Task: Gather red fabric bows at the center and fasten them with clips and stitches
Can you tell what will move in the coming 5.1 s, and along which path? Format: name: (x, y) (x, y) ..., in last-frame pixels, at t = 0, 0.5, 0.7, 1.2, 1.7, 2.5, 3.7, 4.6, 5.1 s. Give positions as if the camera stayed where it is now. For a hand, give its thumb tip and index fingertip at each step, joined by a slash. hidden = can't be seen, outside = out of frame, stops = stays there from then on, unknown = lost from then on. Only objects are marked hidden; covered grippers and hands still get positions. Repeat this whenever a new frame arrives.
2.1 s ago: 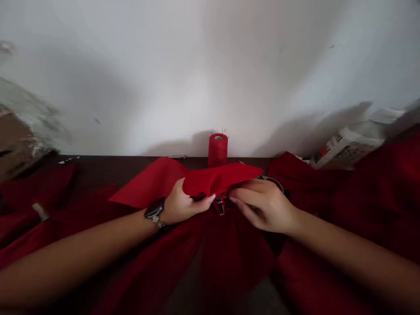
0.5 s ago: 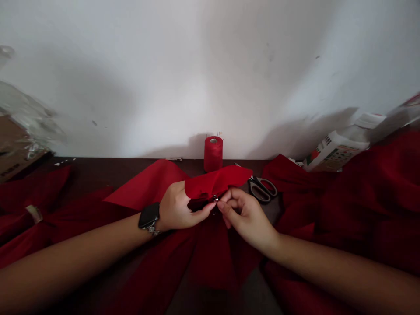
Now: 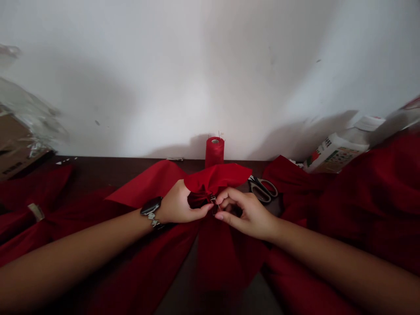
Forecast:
red fabric bow: (210, 194) (211, 197) (211, 199) (214, 201) (214, 202) (216, 203) (222, 201) (219, 204) (219, 205)
metal clip: (214, 202) (214, 205) (214, 206) (212, 206) (210, 207) (213, 210) (220, 212) (217, 208) (217, 210)
left hand: (211, 203)/(215, 191) (216, 207)/(220, 193) (216, 209)/(220, 194) (214, 207)/(219, 191) (210, 208)/(219, 191) (215, 212)/(222, 193) (219, 209)/(223, 198) (218, 223)/(214, 228) (218, 232)/(216, 232)
right hand: (217, 218)/(218, 207) (214, 226)/(219, 212) (213, 226)/(220, 213) (222, 209)/(232, 211) (223, 203)/(220, 188) (221, 199)/(218, 195) (224, 193)/(225, 198) (222, 200)/(225, 209) (221, 200)/(227, 212)

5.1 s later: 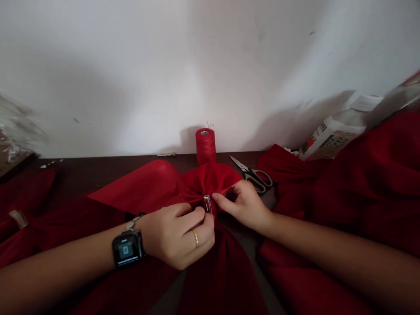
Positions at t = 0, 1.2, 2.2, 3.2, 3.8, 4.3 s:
left hand: (209, 228)/(207, 228) (203, 229)/(203, 230) (203, 236)/(201, 235) (209, 235)/(209, 232) (207, 236)/(210, 233) (202, 240)/(209, 234)

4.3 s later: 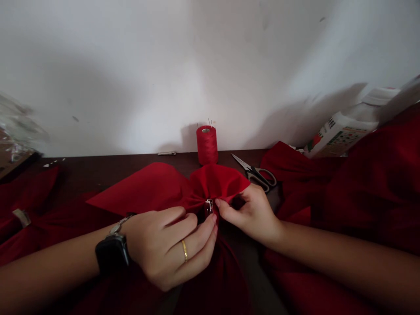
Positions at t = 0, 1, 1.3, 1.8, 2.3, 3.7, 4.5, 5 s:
red fabric bow: (210, 199) (211, 198) (212, 192) (213, 195) (211, 195) (210, 190) stops
metal clip: (209, 207) (208, 202) (209, 195) (212, 203) (209, 201) (209, 195) (211, 196) (210, 192)
left hand: (204, 241)/(211, 235) (200, 233)/(204, 232) (208, 222)/(210, 222) (223, 211)/(216, 196) (216, 219)/(215, 183) (216, 207)/(208, 192) (210, 190)/(209, 185) (208, 185)/(212, 180)
right hand: (219, 202)/(223, 209) (218, 200)/(222, 204) (218, 193)/(221, 196) (219, 187)/(218, 182) (211, 212)/(211, 180) (214, 192)/(217, 174) (217, 190)/(217, 196) (216, 193)/(217, 198)

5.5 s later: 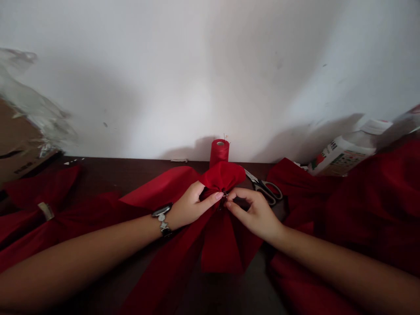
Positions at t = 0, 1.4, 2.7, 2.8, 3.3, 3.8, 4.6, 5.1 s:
metal clip: (222, 200) (222, 202) (217, 205) (217, 205) (217, 205) (220, 209) (224, 202) (223, 199)
sewing needle: hidden (226, 200) (223, 207) (223, 207) (225, 206) (227, 209) (227, 203) hidden
left hand: (222, 193)/(225, 185) (221, 195)/(225, 185) (224, 211)/(229, 197) (224, 211)/(228, 197) (224, 211)/(228, 196) (223, 212)/(227, 201) (228, 208)/(229, 196) (226, 206)/(227, 196)
right hand: (229, 202)/(229, 208) (231, 205)/(233, 213) (228, 219)/(227, 220) (227, 219)/(228, 221) (234, 212)/(233, 223) (236, 213)/(236, 225) (228, 206)/(230, 213) (227, 204)/(230, 210)

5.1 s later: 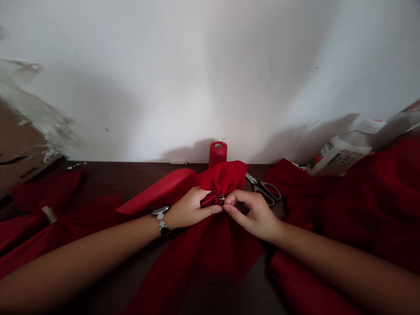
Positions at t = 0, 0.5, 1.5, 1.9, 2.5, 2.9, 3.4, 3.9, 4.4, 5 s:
red fabric bow: (219, 196) (218, 194) (216, 208) (218, 211) (220, 206) (222, 203) (222, 204) (217, 197) (217, 206) (219, 206)
metal clip: (221, 200) (218, 201) (210, 217) (213, 222) (219, 217) (219, 215) (218, 219) (216, 206) (221, 215) (221, 215)
sewing needle: hidden hidden hidden (219, 219) (227, 213) (226, 212) (226, 213) (224, 202) (224, 215) (224, 216)
left hand: (225, 207)/(225, 198) (221, 208)/(214, 202) (214, 224)/(229, 204) (218, 227)/(230, 210) (220, 213)/(229, 204) (218, 198)/(225, 193) (219, 204)/(225, 195) (213, 193)/(215, 183) (220, 218)/(217, 206) (220, 218)/(215, 207)
right hand: (225, 205)/(228, 211) (223, 203)/(225, 208) (226, 206)/(230, 211) (228, 200)/(229, 207) (226, 199)/(225, 198) (228, 199)/(228, 190) (228, 200)/(227, 198) (231, 210)/(236, 215) (228, 218)/(230, 228) (229, 224)/(232, 233)

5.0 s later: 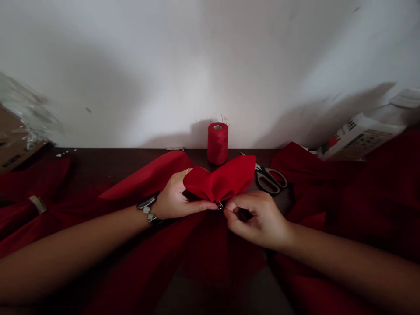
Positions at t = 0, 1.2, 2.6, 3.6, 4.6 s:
left hand: (218, 209)/(212, 197) (218, 204)/(212, 195) (230, 220)/(224, 197) (226, 212)/(226, 197) (227, 205)/(224, 205)
right hand: (229, 214)/(231, 224) (225, 206)/(228, 216) (228, 187)/(233, 198) (230, 184)/(223, 185) (229, 189)/(221, 188)

